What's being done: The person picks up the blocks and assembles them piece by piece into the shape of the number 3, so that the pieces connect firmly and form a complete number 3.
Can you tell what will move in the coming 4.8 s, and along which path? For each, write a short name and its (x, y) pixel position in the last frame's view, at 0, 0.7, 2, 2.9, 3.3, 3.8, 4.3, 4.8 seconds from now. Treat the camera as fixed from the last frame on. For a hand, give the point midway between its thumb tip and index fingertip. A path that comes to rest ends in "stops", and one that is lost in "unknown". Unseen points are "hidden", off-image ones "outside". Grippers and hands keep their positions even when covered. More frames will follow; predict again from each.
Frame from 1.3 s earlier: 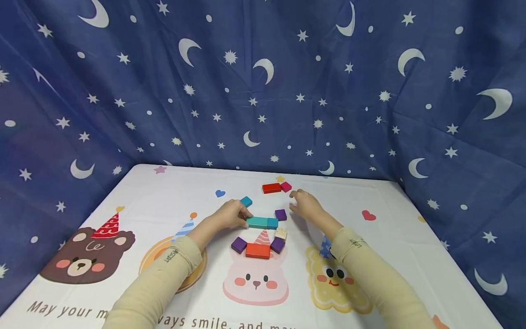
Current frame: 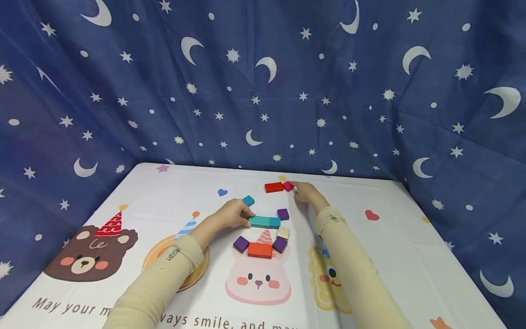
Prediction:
small magenta block: (288, 186) (288, 187) (289, 194) (279, 200) (278, 203) stops
right hand: (291, 188) (289, 188) (292, 194) (280, 200) (279, 201) stops

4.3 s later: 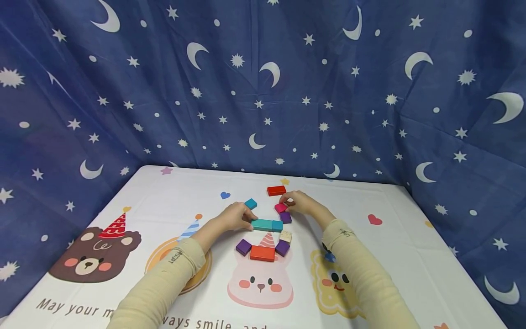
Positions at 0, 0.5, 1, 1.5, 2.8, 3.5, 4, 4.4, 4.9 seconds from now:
right hand: (282, 207) (283, 207) (282, 207) (283, 207) (285, 202) (284, 198) (284, 195) (282, 191) (279, 190)

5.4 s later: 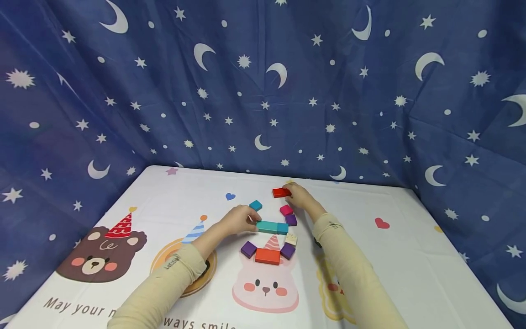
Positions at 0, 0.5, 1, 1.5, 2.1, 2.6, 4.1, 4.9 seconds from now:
long red block: (281, 193) (280, 192) (281, 191) (285, 193) (289, 185) (283, 182) (266, 199) (268, 204)
small turquoise block: (256, 206) (256, 206) (258, 205) (257, 205) (257, 204) (251, 202) (223, 200) (225, 204)
left hand: (259, 225) (259, 226) (259, 212) (258, 206) (255, 207) (250, 206) (223, 202) (225, 205)
right hand: (284, 193) (284, 193) (285, 192) (290, 194) (292, 187) (287, 186) (269, 200) (274, 205)

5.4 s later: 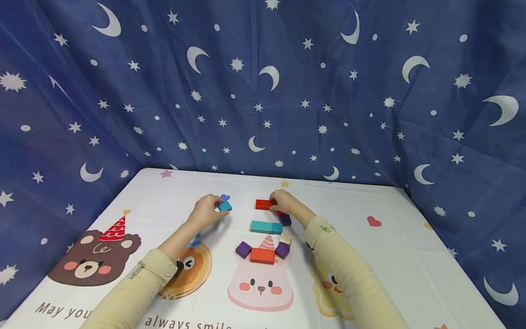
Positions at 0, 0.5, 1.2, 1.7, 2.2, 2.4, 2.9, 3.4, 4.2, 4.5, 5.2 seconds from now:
small turquoise block: (224, 207) (226, 207) (227, 208) (234, 209) (244, 204) (246, 205) (249, 202) stops
left hand: (225, 207) (227, 208) (227, 209) (235, 211) (244, 206) (245, 206) (250, 204) stops

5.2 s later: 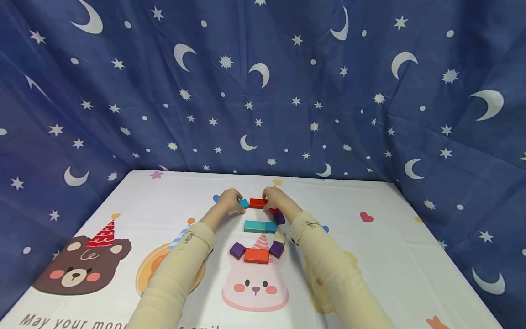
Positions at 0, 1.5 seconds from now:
left hand: (242, 205) (237, 170)
right hand: (262, 204) (302, 168)

